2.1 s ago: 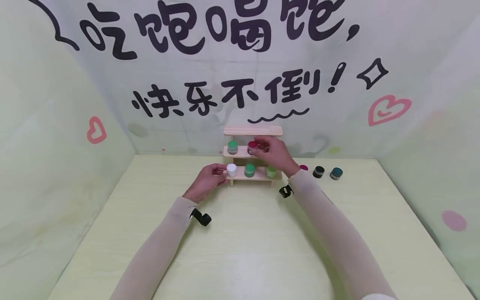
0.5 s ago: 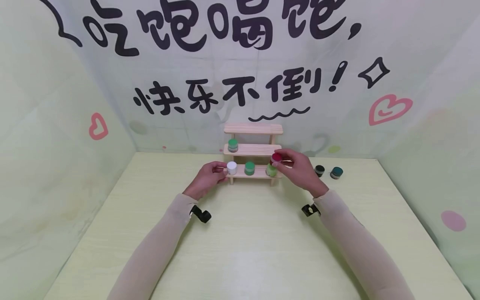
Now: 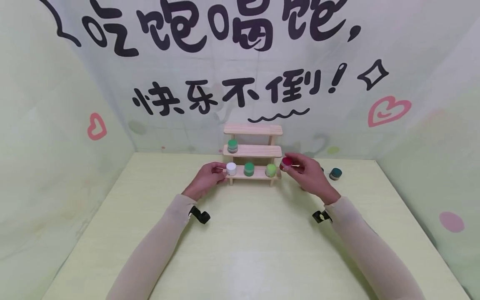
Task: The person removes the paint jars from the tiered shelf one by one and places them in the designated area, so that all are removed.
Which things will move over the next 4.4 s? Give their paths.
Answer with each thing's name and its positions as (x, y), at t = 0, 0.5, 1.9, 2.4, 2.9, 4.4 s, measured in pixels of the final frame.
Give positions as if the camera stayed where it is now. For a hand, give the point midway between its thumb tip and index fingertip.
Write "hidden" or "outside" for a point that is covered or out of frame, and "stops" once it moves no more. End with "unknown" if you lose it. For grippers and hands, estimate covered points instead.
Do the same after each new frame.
red paint jar: (287, 163) (299, 170) (325, 183) stops
right hand: (285, 162) (298, 169) (326, 182) (325, 184) (328, 177) (279, 157)

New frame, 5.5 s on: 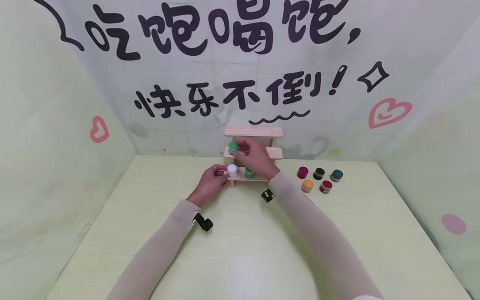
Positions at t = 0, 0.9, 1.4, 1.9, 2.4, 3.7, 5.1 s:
green paint jar: (233, 148) (235, 149) (241, 151) (250, 160) (267, 164) (308, 178) (345, 188)
right hand: (235, 148) (233, 148) (239, 150) (249, 159) (266, 163) (309, 177) (347, 187)

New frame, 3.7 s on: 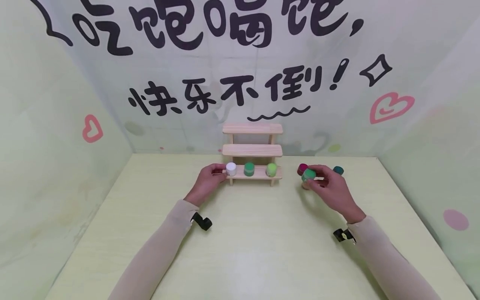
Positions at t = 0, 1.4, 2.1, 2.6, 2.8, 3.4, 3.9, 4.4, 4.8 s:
green paint jar: (309, 176) (346, 186) stops
right hand: (310, 175) (348, 185) (346, 185) (340, 172) (324, 169) (292, 166) (277, 167) (271, 168) (273, 170)

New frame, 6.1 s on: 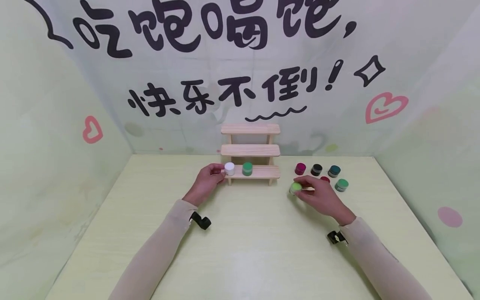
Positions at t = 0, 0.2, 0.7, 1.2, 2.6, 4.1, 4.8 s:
lime green paint jar: (295, 189) (298, 191) (307, 195) stops
right hand: (297, 188) (300, 191) (308, 195) (311, 197) (284, 173) (246, 168) (253, 173)

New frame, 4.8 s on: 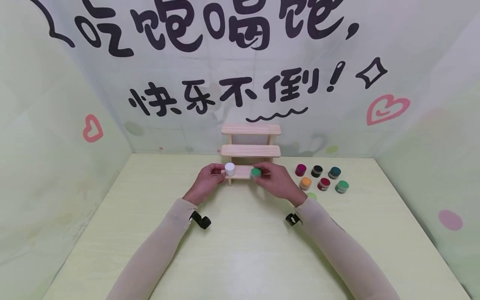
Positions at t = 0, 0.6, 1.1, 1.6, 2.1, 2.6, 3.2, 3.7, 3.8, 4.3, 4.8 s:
green paint jar: (256, 173) (267, 176) (280, 179) (296, 184) (312, 191) (324, 195) (334, 200) (330, 200) stops
right hand: (254, 174) (265, 176) (278, 177) (296, 183) (312, 189) (325, 193) (334, 199) (331, 201) (331, 200) (334, 190) (325, 185)

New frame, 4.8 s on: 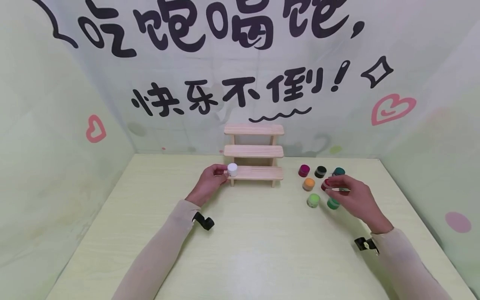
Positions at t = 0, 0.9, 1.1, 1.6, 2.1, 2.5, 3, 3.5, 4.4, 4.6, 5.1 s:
white paint jar: (233, 169) (233, 169) (233, 169) (233, 169) (233, 169) (232, 169) (235, 169) (242, 173) (265, 177) (270, 179) (286, 184)
right hand: (329, 186) (290, 176) (281, 174) (259, 172) (243, 169) (234, 168) (235, 168) (242, 173) (264, 178) (269, 180) (286, 185)

